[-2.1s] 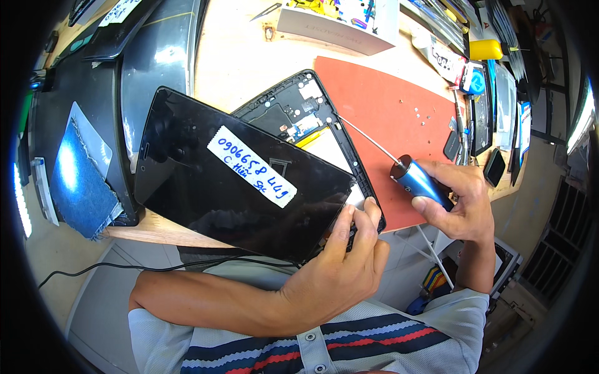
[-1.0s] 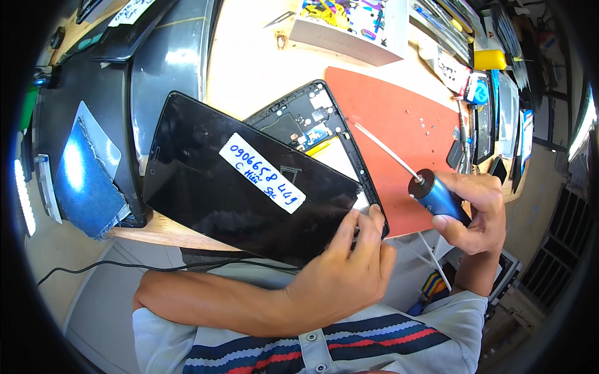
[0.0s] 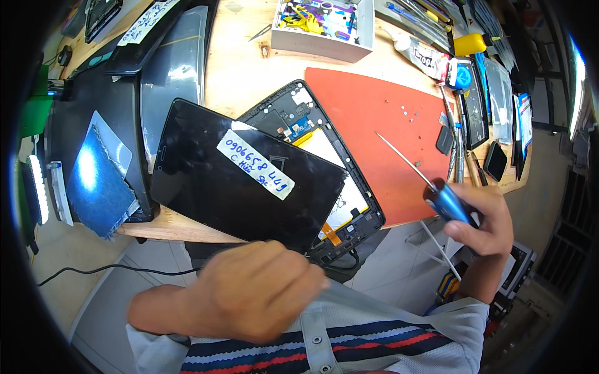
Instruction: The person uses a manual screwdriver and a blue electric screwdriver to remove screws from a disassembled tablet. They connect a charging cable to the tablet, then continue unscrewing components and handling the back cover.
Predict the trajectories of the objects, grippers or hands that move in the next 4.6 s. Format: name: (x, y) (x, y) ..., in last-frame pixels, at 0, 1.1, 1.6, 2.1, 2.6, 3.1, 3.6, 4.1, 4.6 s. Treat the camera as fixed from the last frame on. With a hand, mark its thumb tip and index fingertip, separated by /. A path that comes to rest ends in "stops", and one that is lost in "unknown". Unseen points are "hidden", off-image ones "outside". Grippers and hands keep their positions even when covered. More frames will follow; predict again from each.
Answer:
blue electric screwdriver: (449, 205) (417, 161) (418, 163) (420, 162) (428, 155) (416, 159) (415, 158) (411, 155) (400, 155)
left hand: (305, 291)/(316, 277) (367, 207)/(353, 207) (360, 181)/(342, 190) (359, 181)/(341, 181) (364, 187)/(344, 190) (357, 183)/(343, 181) (356, 179)/(344, 180) stops
right hand: (439, 240)/(433, 200) (418, 184)/(409, 148) (421, 185)/(411, 153) (423, 184)/(412, 152) (429, 178)/(417, 145) (419, 182)/(407, 149) (416, 182)/(405, 147) (411, 177)/(402, 143) (399, 177)/(390, 141)

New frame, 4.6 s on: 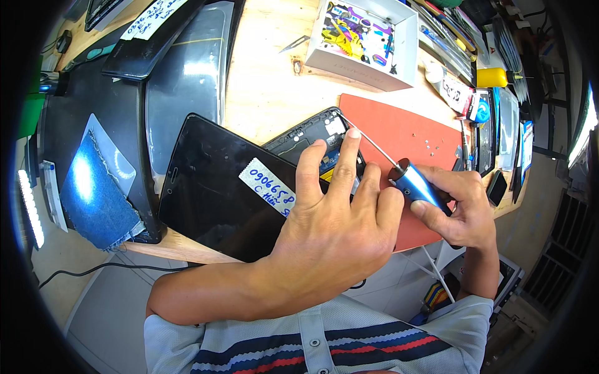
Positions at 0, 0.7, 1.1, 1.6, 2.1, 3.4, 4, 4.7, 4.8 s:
blue electric screwdriver: (417, 187) (408, 187) (407, 189) (410, 203) (411, 206) (412, 207) (421, 263) (372, 334) (369, 341)
left hand: (378, 208)/(365, 207) (378, 221)/(360, 215) (376, 218)/(360, 213) (377, 216)/(362, 217) (375, 215)/(361, 216) (367, 225)/(353, 217) (359, 214)/(368, 204) (309, 340)/(304, 333) (303, 347)/(300, 340)
right hand: (414, 208)/(409, 171) (405, 208)/(400, 170) (405, 208)/(401, 171) (405, 223)/(404, 187) (404, 226)/(405, 190) (407, 226)/(407, 191) (416, 280)/(413, 246) (376, 348)/(364, 328) (374, 353)/(360, 334)

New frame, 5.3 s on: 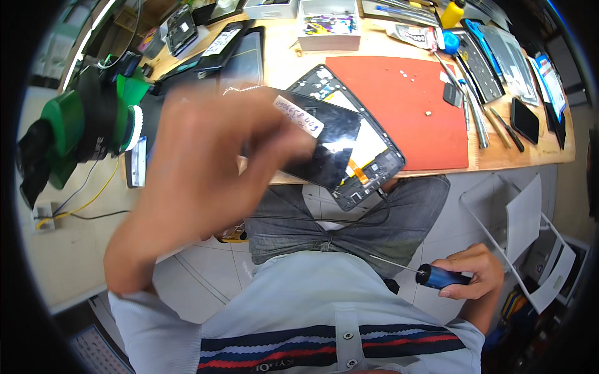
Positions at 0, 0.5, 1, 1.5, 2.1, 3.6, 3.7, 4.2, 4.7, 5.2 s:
blue electric screwdriver: (440, 277) (415, 272) (425, 239) (424, 245) (415, 250) (405, 254) (402, 255) (405, 256) (415, 250) (391, 259)
black tablet screen with white handwritten label: (304, 138) (304, 138) (303, 137) (311, 135) (353, 141) (356, 135) (356, 136) (348, 135) stops
tablet body with exposed battery and circuits: (360, 138) (360, 138) (360, 138) (360, 138) (335, 179) (352, 175) (352, 175) (346, 174) stops
left hand: (296, 142)/(287, 137) (318, 1)/outside (265, 166)/(323, 99) (263, 148)/(346, 105) (295, 138)/(395, 116) (329, 166)/(383, 94) (329, 158)/(385, 91) (421, 111)/(418, 105) (367, 50)/(364, 45) (324, 129)/(362, 63)
right hand: (438, 296)/(431, 269) (405, 290)/(404, 262) (401, 238)/(412, 237) (404, 242)/(414, 242) (395, 247)/(406, 247) (381, 254)/(392, 253) (378, 256)/(389, 255) (382, 256)/(392, 255) (394, 250)/(403, 250) (387, 255)/(377, 246)

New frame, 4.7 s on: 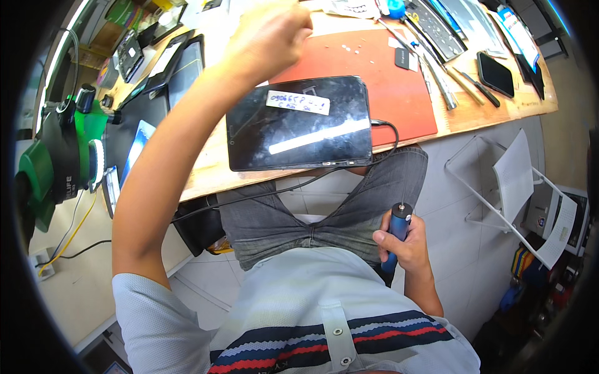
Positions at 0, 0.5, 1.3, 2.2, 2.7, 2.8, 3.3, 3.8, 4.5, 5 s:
blue electric screwdriver: (397, 230) (371, 244) (341, 268) (290, 272) (295, 268) (297, 266) (299, 268) (305, 269) (310, 268) (317, 268)
left hand: (304, 33)/(301, 29) (272, 123)/(297, 47) (238, 132)/(267, 67) (243, 196)/(244, 179) (250, 207)/(256, 185) (251, 207)/(256, 185) (254, 208)/(259, 184) (257, 209)/(264, 184) (260, 209)/(269, 184) (265, 209)/(276, 185)
right hand: (373, 234)/(384, 232) (365, 242)/(355, 233) (341, 260)/(318, 244) (296, 247)/(263, 246) (304, 236)/(263, 241) (307, 236)/(263, 240) (311, 235)/(262, 236) (316, 237)/(268, 238) (321, 236)/(272, 238) (329, 236)/(278, 237)

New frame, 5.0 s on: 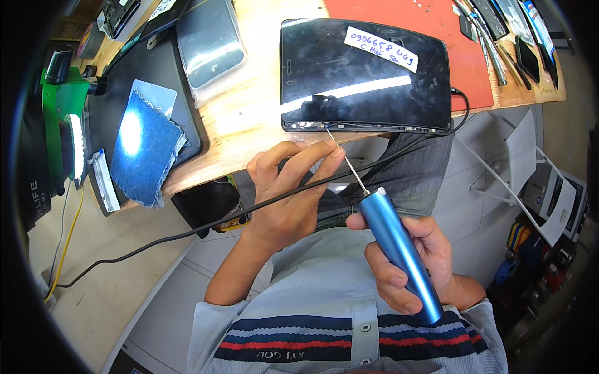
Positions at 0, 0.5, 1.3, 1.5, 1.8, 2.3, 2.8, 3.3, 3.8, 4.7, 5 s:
blue electric screwdriver: (397, 250) (406, 251) (410, 252) (410, 252) (412, 251) (418, 251) (426, 249) (428, 250) (432, 249) (432, 251) (437, 249)
left hand: (316, 183)/(338, 151) (323, 184)/(348, 152) (331, 183)/(355, 151) (332, 182)/(355, 151) (335, 181)/(359, 149) (342, 180)/(362, 153) (352, 179)/(380, 151) (355, 176)/(383, 150) (360, 176)/(391, 150) (345, 157)/(404, 154) (339, 155)/(408, 152)
right hand: (406, 211)/(343, 217) (414, 215)/(355, 221) (417, 218)/(359, 220) (416, 218)/(360, 220) (418, 218)/(363, 218) (426, 217)/(370, 219) (434, 218)/(382, 219) (437, 218)/(386, 219) (439, 222)/(394, 218) (443, 223)/(395, 222) (449, 223)/(403, 220)

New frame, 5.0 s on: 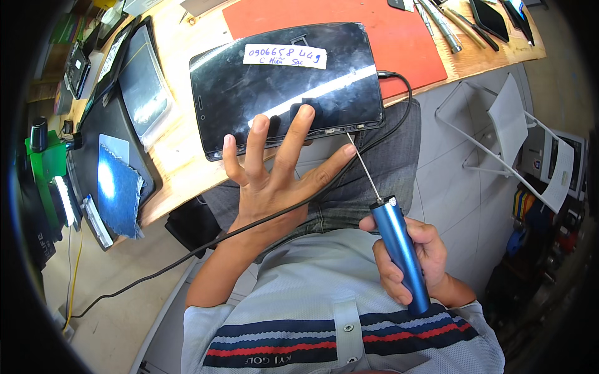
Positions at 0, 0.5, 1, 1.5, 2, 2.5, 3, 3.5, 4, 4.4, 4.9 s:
blue electric screwdriver: (400, 251) (413, 245) (445, 221) (450, 119) (429, 92) (426, 107) (389, 94) (408, 93) (445, 118) (433, 124) (407, 95)
black tablet screen with white handwritten label: (286, 87) (285, 88) (286, 86) (286, 86) (289, 87) (303, 105) (281, 98) (279, 81) (306, 84) (308, 83) (274, 72)
tablet body with exposed battery and circuits: (304, 136) (304, 136) (304, 136) (304, 136) (306, 141) (318, 157) (316, 140) (312, 120) (308, 97) (311, 96) hidden
left hand: (283, 168)/(349, 152) (289, 164)/(354, 147) (239, 169)/(247, 148) (198, 134)/(196, 115) (214, 72)/(212, 57) (241, 137)/(221, 71) (218, 115)/(193, 92) (207, 100)/(176, 69) (220, 124)/(174, 99) (213, 127)/(187, 99) (195, 110)/(170, 78)
right hand: (410, 221)/(357, 223) (424, 217)/(372, 224) (456, 222)/(416, 187) (429, 103)/(433, 77) (408, 71)/(408, 55) (407, 100)/(403, 77) (368, 94)/(367, 76) (389, 80)/(380, 72) (427, 120)/(419, 78) (412, 121)/(409, 72) (391, 87)/(379, 50)

